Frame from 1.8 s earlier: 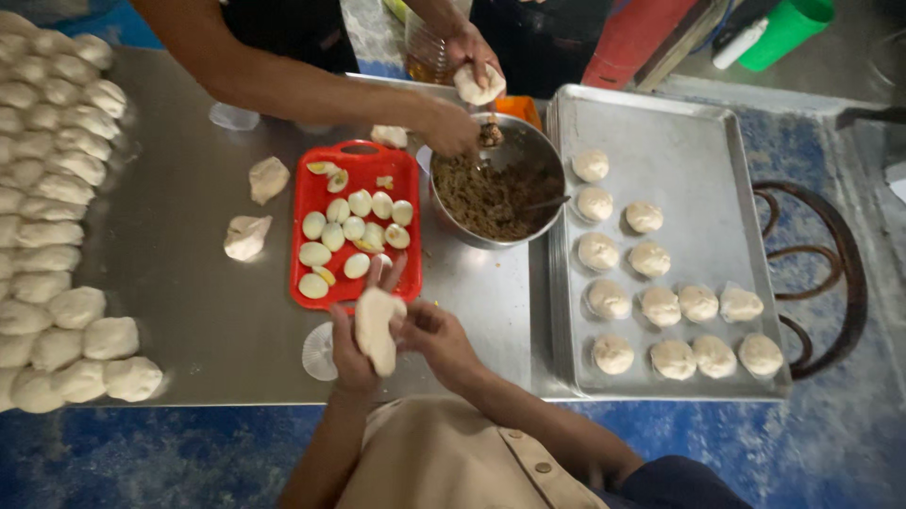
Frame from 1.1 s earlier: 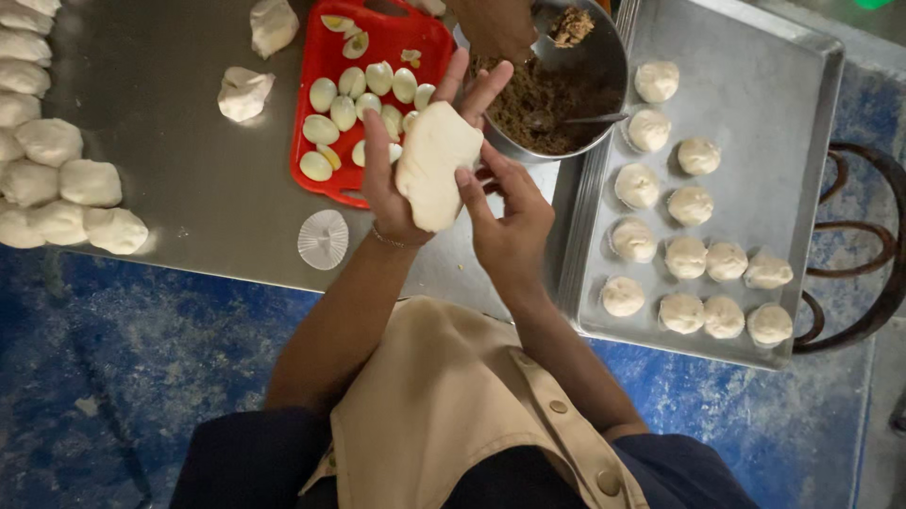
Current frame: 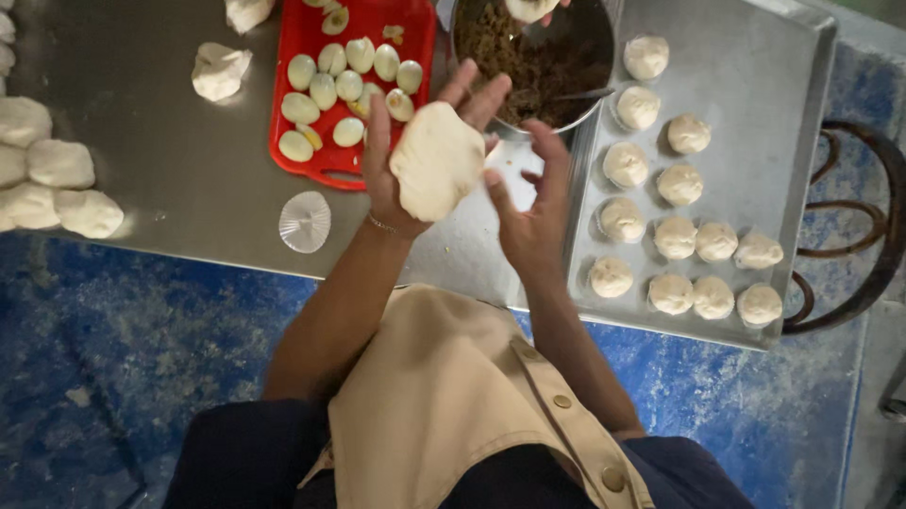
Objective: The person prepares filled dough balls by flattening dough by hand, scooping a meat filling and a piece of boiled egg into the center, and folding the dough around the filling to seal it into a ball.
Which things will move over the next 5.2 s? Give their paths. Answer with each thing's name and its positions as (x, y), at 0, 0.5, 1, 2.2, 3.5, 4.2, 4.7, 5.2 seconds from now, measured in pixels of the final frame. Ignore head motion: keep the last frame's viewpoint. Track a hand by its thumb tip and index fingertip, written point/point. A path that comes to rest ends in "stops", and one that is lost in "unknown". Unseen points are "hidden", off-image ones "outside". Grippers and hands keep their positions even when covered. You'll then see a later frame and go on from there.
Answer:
flattened dough piece / filled bun: (437, 161) (488, 177) (438, 213) (491, 229) (460, 193) (464, 128) (483, 138) (488, 147)
left hand: (369, 98)/(473, 73) (386, 185)/(431, 106) (378, 149)/(472, 138) (513, 234)/(535, 153) (463, 196)/(460, 187) (456, 121)/(465, 120) (481, 134)/(487, 128) (483, 143)/(488, 134)
right hand: (495, 177)/(523, 136) (403, 246)/(411, 147) (508, 191)/(532, 138) (499, 243)/(476, 216) (580, 118)/(578, 115) (602, 143)/(601, 132) (582, 152)/(582, 158) (579, 158)/(569, 156)

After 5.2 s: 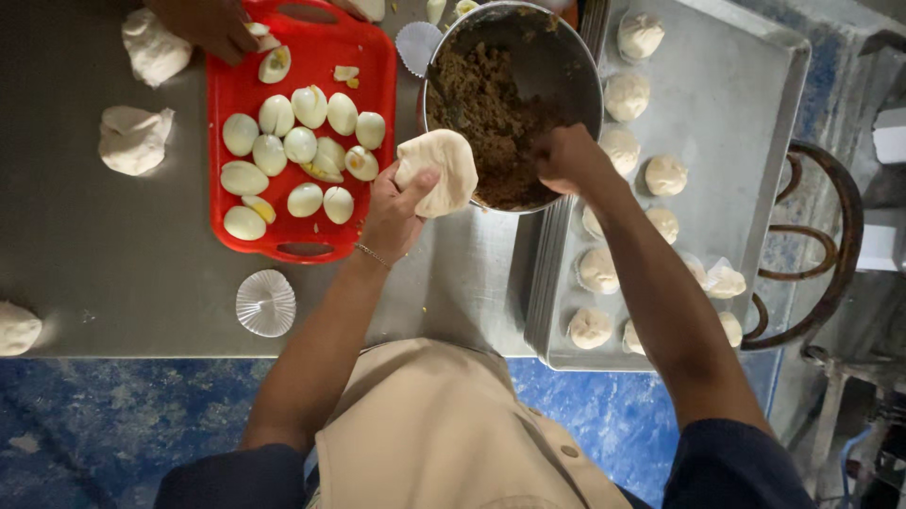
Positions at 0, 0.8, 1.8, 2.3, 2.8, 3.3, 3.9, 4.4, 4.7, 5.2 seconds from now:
flattened dough piece / filled bun: (437, 173) (436, 171) (454, 160) (445, 159) (403, 171) (295, 340) (149, 349) (68, 300) (66, 283) (62, 245)
metal spoon: hidden (544, 135) (506, 150) (479, 167) (499, 130) stops
boiled egg wedge: (260, 208) (260, 208) (260, 208) (260, 208) (260, 208) (260, 208) (260, 208) (260, 208) (247, 185) (259, 173)
scoop of brown meat filling: hidden (520, 111) (481, 128) (444, 150) (404, 165) (292, 334) (145, 346) (65, 293) (65, 278) (58, 238)
left hand: (431, 170)/(436, 155) (422, 162)/(434, 150) (394, 129)/(452, 120) (398, 129)/(438, 118) (392, 175)/(402, 152) (268, 346)/(270, 322) (110, 366)/(136, 328) (14, 303)/(45, 274) (16, 288)/(53, 258) (1, 238)/(43, 207)
right hand: (541, 160)/(530, 155) (563, 149)/(561, 137) (533, 179)/(531, 169) (521, 211)/(504, 182) (532, 174)/(528, 155) (510, 124)/(508, 98) (237, 182)/(242, 173) (271, 195)/(249, 170) (261, 195)/(247, 173) (271, 178)/(261, 160)

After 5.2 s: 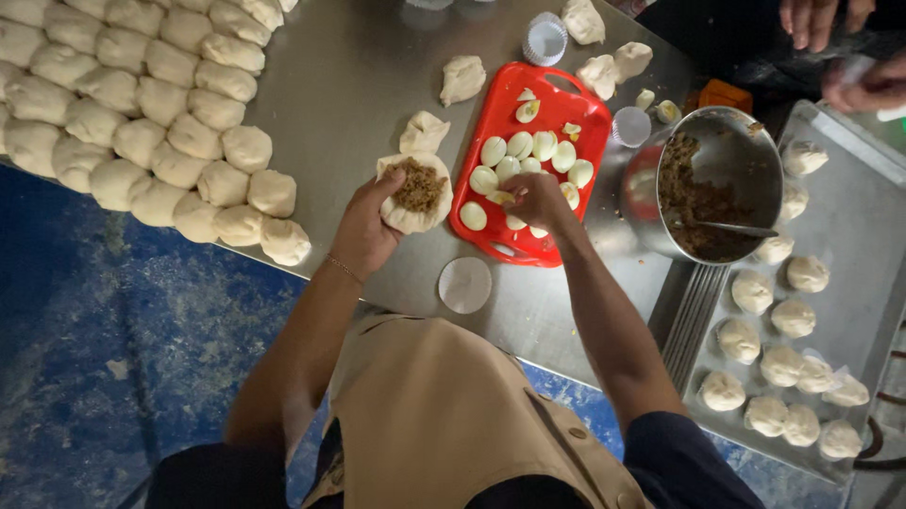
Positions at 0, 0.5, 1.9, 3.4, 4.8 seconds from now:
flattened dough piece / filled bun: (415, 192) (488, 193) (677, 287) (640, 256) (685, 260)
boiled egg wedge: (501, 198) (543, 180) (713, 307) (655, 258) (711, 276)
scoop of brown meat filling: (416, 187) (490, 187) (667, 279) (634, 251) (680, 260)
left hand: (395, 172)/(414, 164) (463, 171)/(491, 161) (696, 293)/(698, 267) (652, 254)/(644, 226) (706, 275)/(716, 223)
right hand: (505, 205)/(503, 190) (551, 186)/(551, 158) (721, 327)/(735, 314) (585, 361)/(591, 342) (706, 286)/(714, 243)

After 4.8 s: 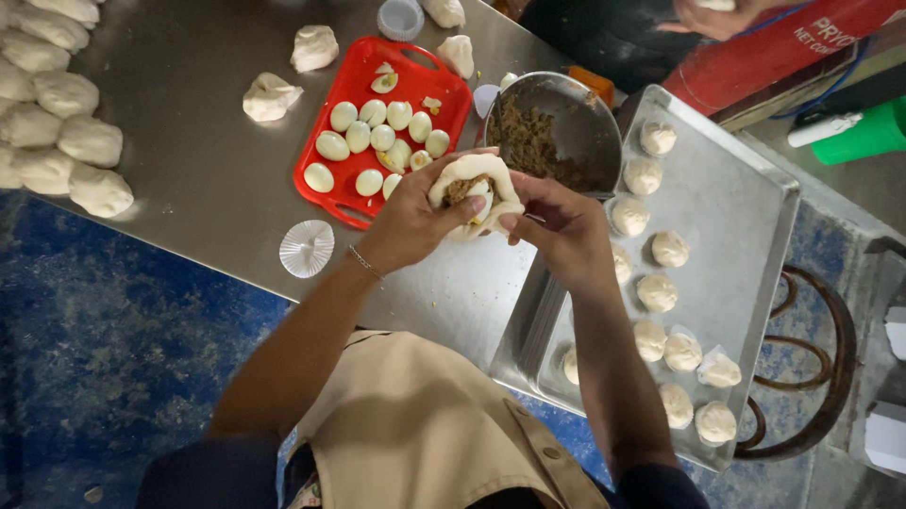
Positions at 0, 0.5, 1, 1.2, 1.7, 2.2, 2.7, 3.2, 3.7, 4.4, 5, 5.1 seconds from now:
flattened dough piece / filled bun: (474, 195) (472, 165) (479, 168) (477, 167) (467, 169) (459, 174) (458, 162) (454, 169) (451, 156) (453, 129) (456, 143) (454, 146)
boiled egg wedge: (478, 198) (476, 170) (479, 177) (474, 181) (467, 177) (452, 187) (447, 173) (443, 161) (440, 149) (443, 118) (452, 128) (454, 129)
scoop of brown meat filling: (462, 191) (461, 149) (469, 149) (471, 147) (471, 153) (466, 155) (461, 156) hidden hidden hidden hidden hidden
left hand: (484, 202)/(492, 153) (482, 169)/(476, 121) (486, 175)/(498, 140) (482, 160)/(481, 119) (470, 152)/(467, 130) (466, 170)/(467, 144) (458, 166)/(457, 131) (461, 173)/(462, 131) (461, 158)/(453, 112) (452, 132)/(464, 96) (424, 109)/(462, 100) (412, 105)/(464, 107)
right hand: (506, 224)/(506, 180) (508, 195)/(509, 165) (517, 187)/(527, 164) (512, 187)/(532, 132) (501, 193)/(511, 154) (485, 203)/(491, 173) (482, 185)/(492, 163) (480, 197)/(484, 170) (470, 170)/(476, 153) (477, 152)/(489, 126) (477, 165)/(491, 116) (470, 167)/(475, 136)

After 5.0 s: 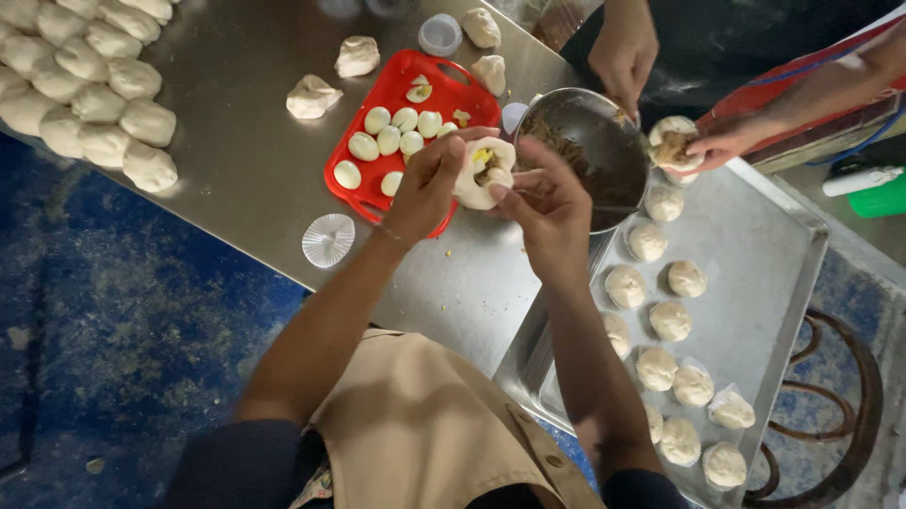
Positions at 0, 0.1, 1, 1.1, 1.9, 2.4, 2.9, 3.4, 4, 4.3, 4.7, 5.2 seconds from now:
flattened dough piece / filled bun: (484, 173) (482, 176) (472, 193) (476, 190) (479, 209) (468, 222) (475, 212) (469, 222) (468, 223) (467, 221) (467, 226) (476, 234)
left hand: (460, 139)/(494, 135) (449, 134)/(495, 142) (455, 182)/(482, 162) (445, 175)/(476, 155) (463, 173)/(492, 180) (460, 164)/(494, 198) (469, 172)/(485, 191) (446, 158)/(498, 204) (435, 201)/(486, 200) (453, 190)/(481, 197) (452, 165)/(489, 200) (445, 162)/(499, 208)
right hand: (501, 195)/(520, 152) (494, 196)/(502, 168) (494, 208)/(505, 190) (502, 207)/(513, 181) (496, 225)/(510, 203) (487, 239)/(498, 207) (490, 236)/(501, 211) (482, 240)/(496, 215) (489, 235)/(496, 213) (483, 237)/(493, 208) (472, 245)/(478, 207) (489, 242)/(495, 218)

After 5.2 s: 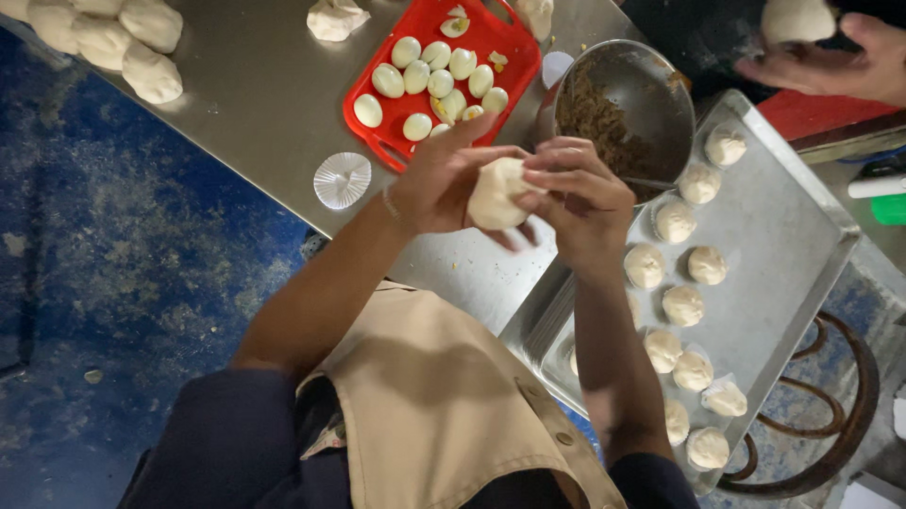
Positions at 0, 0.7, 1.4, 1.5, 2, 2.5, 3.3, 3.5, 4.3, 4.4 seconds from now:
flattened dough piece / filled bun: (503, 194) (491, 181) (375, 174) (355, 183) (379, 162) (356, 147) (574, 268) (594, 314) (730, 380) (715, 361)
white fluted paper liner: (343, 180) (343, 180) (343, 180) (343, 180) (360, 162) (332, 123) (605, 263) (631, 311) hidden hidden
left hand: (480, 105)/(531, 167) (470, 119)/(514, 149) (322, 203)/(319, 211) (349, 211)/(334, 200) (328, 183)/(330, 179) (323, 107)/(377, 103) (561, 236)/(589, 260) (590, 270)/(611, 306) (510, 228)/(507, 225) (423, 199)/(423, 195)
right hand: (517, 205)/(528, 178) (451, 237)/(489, 157) (369, 201)/(367, 162) (354, 200)/(342, 164) (371, 164)/(380, 147) (362, 185)/(375, 115) (551, 302)/(598, 260) (595, 344)/(648, 287) (730, 363)/(763, 349) (739, 355)/(776, 343)

